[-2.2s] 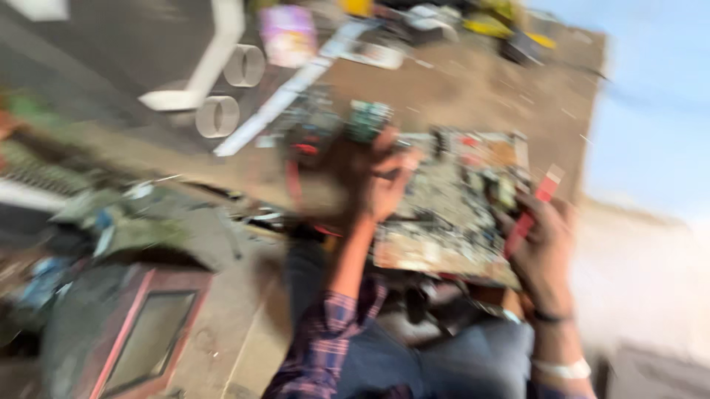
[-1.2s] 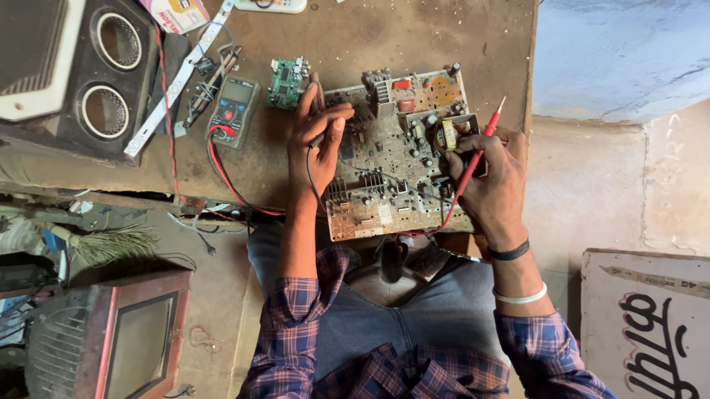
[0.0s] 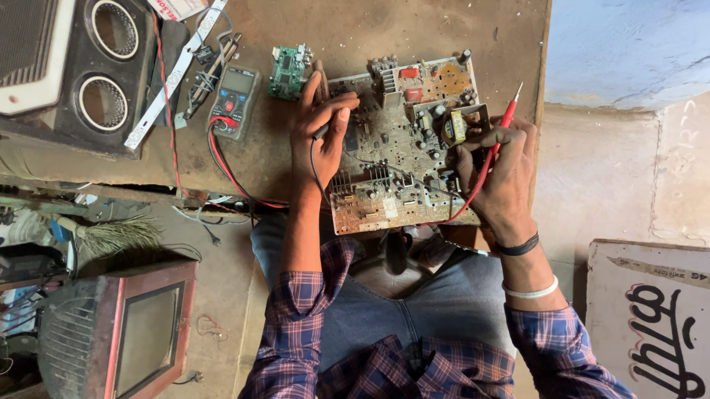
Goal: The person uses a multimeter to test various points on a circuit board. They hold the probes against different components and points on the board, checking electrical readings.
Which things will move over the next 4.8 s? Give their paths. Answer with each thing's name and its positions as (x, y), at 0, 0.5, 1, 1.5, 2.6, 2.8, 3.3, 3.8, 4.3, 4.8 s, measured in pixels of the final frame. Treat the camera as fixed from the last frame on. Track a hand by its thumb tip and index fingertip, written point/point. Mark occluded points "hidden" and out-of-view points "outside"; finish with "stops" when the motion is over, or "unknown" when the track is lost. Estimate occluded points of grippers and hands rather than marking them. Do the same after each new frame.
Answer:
red multimeter probe: (497, 141) (485, 149) (497, 153) (565, 143) (525, 134) (529, 133) (560, 137) (558, 142) (553, 139) (558, 135)
black multimeter probe: (322, 130) (322, 130) (323, 129) (321, 129) (328, 129) (328, 125) (314, 117) (307, 114) (317, 120) (314, 118)
small yellow-brown packet: hidden hidden (439, 148) (520, 123) hidden hidden (590, 105) (604, 122) hidden hidden
left hand: (346, 108)/(352, 103) (345, 106)/(353, 101) (346, 106)/(352, 102) (345, 106)/(352, 102) (348, 106)/(359, 101) (351, 107)/(361, 99) (345, 96)/(346, 96) (329, 98)/(330, 99) (348, 100)/(348, 97) (346, 99)/(346, 95)
right hand: (462, 148)/(489, 138) (454, 157)/(478, 144) (462, 157)/(484, 153) (534, 139)/(560, 135) (510, 127)/(522, 120) (512, 128)/(525, 128) (528, 138)/(553, 130) (522, 140)/(551, 133) (520, 137)/(543, 133) (523, 131)/(550, 123)

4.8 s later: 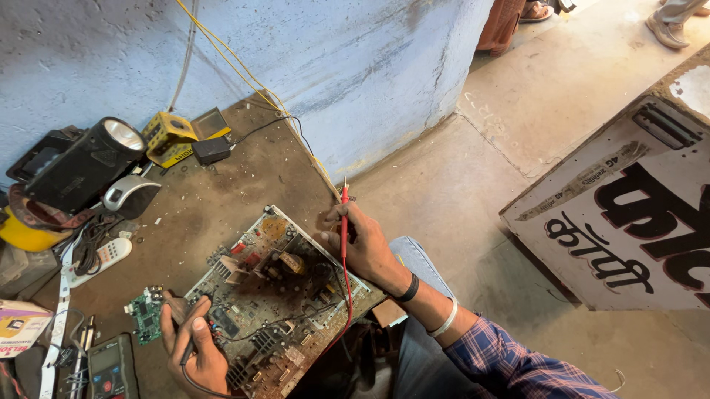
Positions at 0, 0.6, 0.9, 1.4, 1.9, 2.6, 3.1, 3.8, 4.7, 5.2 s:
red multimeter probe: (344, 219) (346, 220) (349, 220) (345, 212) (343, 216) (345, 215) (343, 220) (339, 227) (351, 234) (349, 226)
right hand: (323, 234)/(332, 218) (324, 233)/(333, 216) (333, 230)/(336, 213) (327, 230)/(333, 210) (325, 230)/(332, 213) (324, 228)/(340, 219) (323, 234)/(335, 221) (323, 243)/(330, 230) (337, 249)/(340, 237) (335, 239)/(335, 224)

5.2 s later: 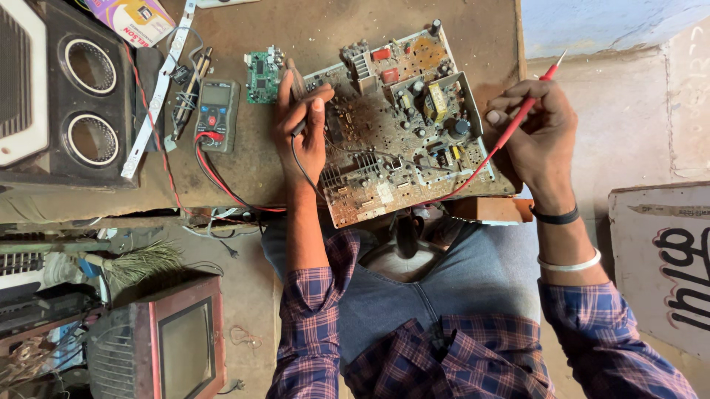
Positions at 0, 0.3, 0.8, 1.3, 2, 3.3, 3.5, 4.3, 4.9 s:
red multimeter probe: (526, 107) (517, 69) (492, 64) (489, 77) (507, 112) (546, 131) (543, 125) (528, 133) (493, 75)
small yellow-brown packet: hidden hidden hidden hidden hidden (507, 136) (511, 131) (500, 138) (469, 78)
right hand: (493, 113)/(512, 94) (481, 85)/(495, 61) (488, 71)/(477, 70) (485, 84)/(478, 79) (500, 117)/(490, 110) (517, 134)/(520, 129) (516, 118)/(522, 117) (503, 125)/(503, 123) (475, 73)/(476, 75)

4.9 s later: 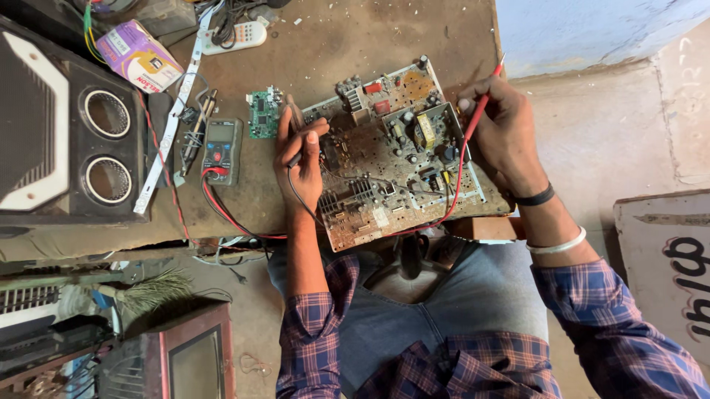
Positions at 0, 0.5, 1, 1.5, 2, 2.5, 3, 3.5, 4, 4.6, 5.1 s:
red multimeter probe: (481, 105) (485, 106) (489, 123) (503, 149) (497, 144) (506, 147) (521, 203) (517, 189) (507, 172) (494, 188) (490, 199)
black multimeter probe: (295, 160) (298, 159) (297, 161) (299, 160) (300, 161) (302, 162) (304, 164) (306, 160) (308, 157) (441, 243) (450, 200)
small yellow-brown packet: (459, 109) (460, 110) (465, 130) (477, 159) (471, 145) (480, 138) (485, 203) hidden hidden hidden hidden
left hand: (312, 132)/(324, 129) (313, 134)/(325, 131) (314, 134)/(326, 129) (316, 134)/(328, 131) (316, 135)/(329, 131) (317, 139)/(329, 135) (319, 139)/(332, 135) (332, 134)/(331, 121) (320, 141)/(320, 127) (466, 241)/(444, 189) (462, 225)/(455, 196)
right hand: (464, 104)/(465, 106) (464, 102)/(466, 102) (472, 124)/(473, 120) (481, 150)/(483, 149) (475, 144)/(484, 136) (478, 145)/(492, 142) (492, 201)/(509, 191) (494, 185)/(504, 181) (493, 177)/(500, 171) (477, 207)/(488, 194) (480, 211)/(499, 180)

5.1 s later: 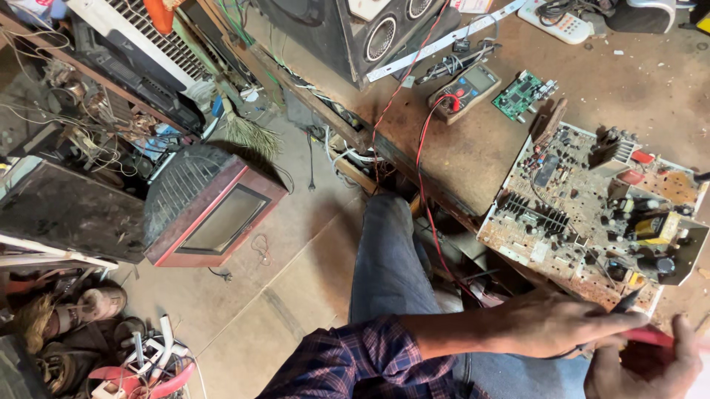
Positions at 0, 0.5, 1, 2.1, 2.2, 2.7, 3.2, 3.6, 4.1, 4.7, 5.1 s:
red multimeter probe: (655, 337) (613, 147) (586, 157) (571, 153) (572, 154) (572, 157) (575, 157) (577, 156) stops
black multimeter probe: (627, 303) (555, 165) (544, 162) (541, 157) (542, 157) (540, 157) (541, 159) (534, 160) (540, 160) stops
small yellow-brown packet: hidden (647, 319) (656, 329) hidden hidden (612, 299) (592, 299) (600, 304) (611, 310) (606, 314) (616, 317)
left hand: (609, 330)/(640, 304) (578, 157)/(589, 144) (566, 162)/(578, 152) (566, 152)/(570, 147) (566, 152)/(570, 148) (568, 152)/(567, 148) (567, 155)/(563, 152) (561, 154)/(551, 154) (568, 153)/(572, 148) stops
right hand: (609, 332)/(672, 331) (643, 334)/(661, 325) (653, 336)/(659, 333) (593, 298)/(599, 308) (589, 300)/(595, 309) (615, 304)/(623, 307) (600, 306)/(605, 305) (599, 304)/(605, 306) (622, 314)/(623, 313) (625, 322)/(624, 321) (622, 324)/(626, 322)

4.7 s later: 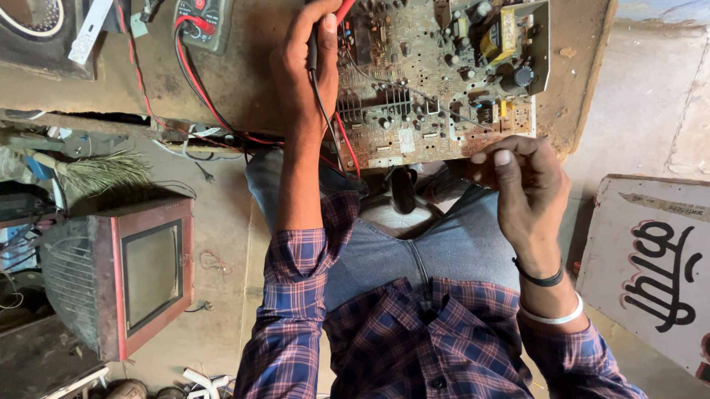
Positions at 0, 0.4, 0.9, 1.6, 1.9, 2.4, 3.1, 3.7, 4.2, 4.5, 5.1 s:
small yellow-brown packet: (479, 157) (490, 153) (471, 150) (466, 153) (469, 148) (473, 147) (457, 150) (458, 149) (442, 147) (440, 146) (399, 152)
left hand: (331, 18)/(334, 5) (331, 18)/(335, 1) (330, 17)/(334, 2) (331, 17)/(334, 4) (332, 18)/(336, 6) (331, 18)/(334, 7) (332, 19)/(331, 9) (329, 19)/(329, 12) (326, 21)/(325, 16) (329, 19)/(327, 17) (328, 23)/(328, 25)
right hand: (497, 154)/(497, 152) (497, 156)/(500, 151) (478, 152)/(487, 146) (472, 156)/(478, 153) (470, 156)/(478, 154) (472, 155)/(478, 152) (464, 152)/(468, 149) (464, 152)/(470, 149) (447, 151)/(453, 144) (442, 153)/(449, 144) (404, 145)/(406, 136)

